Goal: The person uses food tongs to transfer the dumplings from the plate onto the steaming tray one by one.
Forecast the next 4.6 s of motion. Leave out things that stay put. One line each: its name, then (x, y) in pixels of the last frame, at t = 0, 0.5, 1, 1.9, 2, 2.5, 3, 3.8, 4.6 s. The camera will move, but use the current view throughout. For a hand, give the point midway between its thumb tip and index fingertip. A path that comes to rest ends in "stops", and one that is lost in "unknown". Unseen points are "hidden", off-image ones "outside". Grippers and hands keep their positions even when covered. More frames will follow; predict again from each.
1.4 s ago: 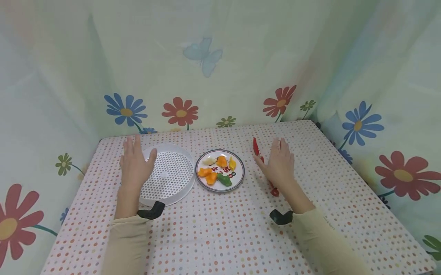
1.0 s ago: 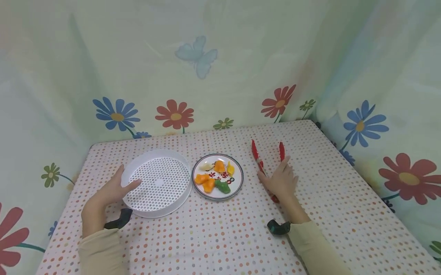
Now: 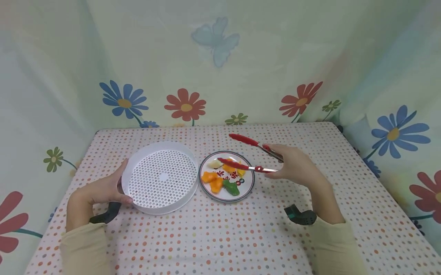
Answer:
red-tipped metal tongs: (256, 157) (238, 166) (234, 169) (229, 175) (226, 177) (167, 172) (147, 178) (150, 178) (211, 180)
white dumpling: (214, 163) (214, 163) (214, 163) (217, 163) (217, 161) (172, 153) (144, 170) stops
right hand: (277, 161) (261, 172) (255, 174) (256, 174) (258, 173) (217, 166) (181, 175) (183, 175) (261, 172)

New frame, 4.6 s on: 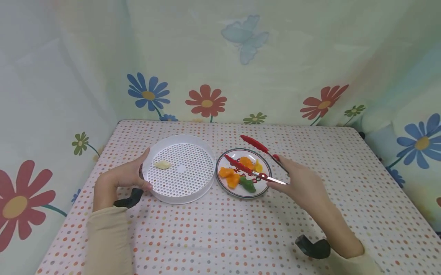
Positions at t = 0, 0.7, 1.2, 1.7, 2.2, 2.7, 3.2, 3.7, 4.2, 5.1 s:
red-tipped metal tongs: (263, 164) (283, 184) (283, 185) (286, 184) (262, 166) (206, 156) (193, 158) (192, 159) (194, 157) (275, 166)
yellow dumpling: (258, 167) (258, 167) (258, 168) (261, 166) (235, 148) (181, 146) (173, 151) stops
right hand: (281, 171) (300, 194) (301, 193) (304, 193) (280, 176) (223, 161) (211, 163) (209, 165) (211, 163) (294, 173)

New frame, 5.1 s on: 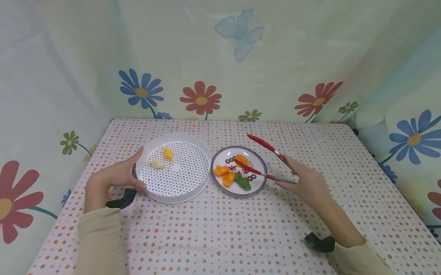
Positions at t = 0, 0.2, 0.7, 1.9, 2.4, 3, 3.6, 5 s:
red-tipped metal tongs: (270, 164) (272, 170) (269, 171) (272, 166) (272, 163) (210, 158) (190, 163) (274, 188)
orange dumpling: (242, 160) (242, 160) (242, 160) (244, 164) (244, 162) (184, 161) (168, 169) (171, 169)
right hand: (289, 171) (291, 176) (290, 176) (292, 168) (294, 166) (235, 158) (212, 162) (293, 191)

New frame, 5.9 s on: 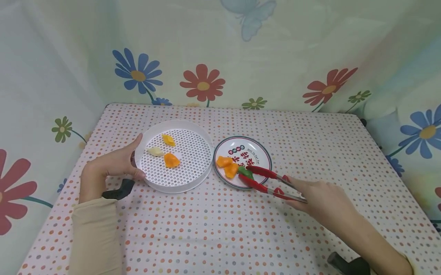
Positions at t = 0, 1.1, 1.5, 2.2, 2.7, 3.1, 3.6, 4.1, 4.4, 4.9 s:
red-tipped metal tongs: (276, 184) (281, 175) (227, 152) (203, 153) (205, 151) (239, 145) (270, 176) (265, 179) (265, 179) (268, 182)
green dumpling: (245, 173) (248, 158) (198, 146) (181, 151) stops
right hand: (296, 191) (298, 182) (251, 161) (224, 156) (226, 155) (260, 153) (291, 183) (287, 185) (286, 186) (289, 188)

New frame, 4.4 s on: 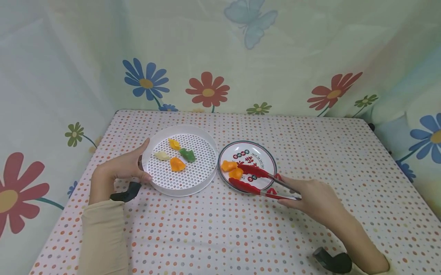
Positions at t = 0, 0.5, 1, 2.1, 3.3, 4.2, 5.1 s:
red-tipped metal tongs: (269, 183) (272, 186) (263, 162) (215, 141) (247, 133) (263, 174) (263, 170)
orange dumpling: (236, 173) (238, 175) (228, 151) (195, 143) (195, 149) stops
right hand: (290, 190) (293, 192) (285, 168) (235, 144) (266, 138) (284, 178) (285, 174)

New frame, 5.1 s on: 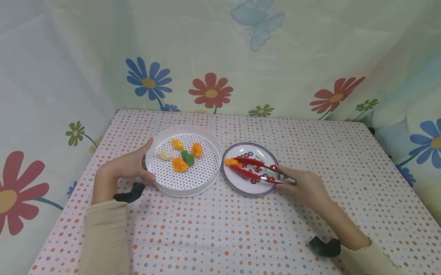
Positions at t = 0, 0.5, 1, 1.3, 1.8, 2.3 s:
red-tipped metal tongs: (265, 172) (262, 162) (197, 160) (189, 158) (192, 157) (276, 165)
orange dumpling: (232, 163) (226, 153) (163, 171) (159, 168) (163, 168) (163, 168)
right hand: (287, 176) (283, 166) (217, 161) (205, 157) (212, 156) (293, 167)

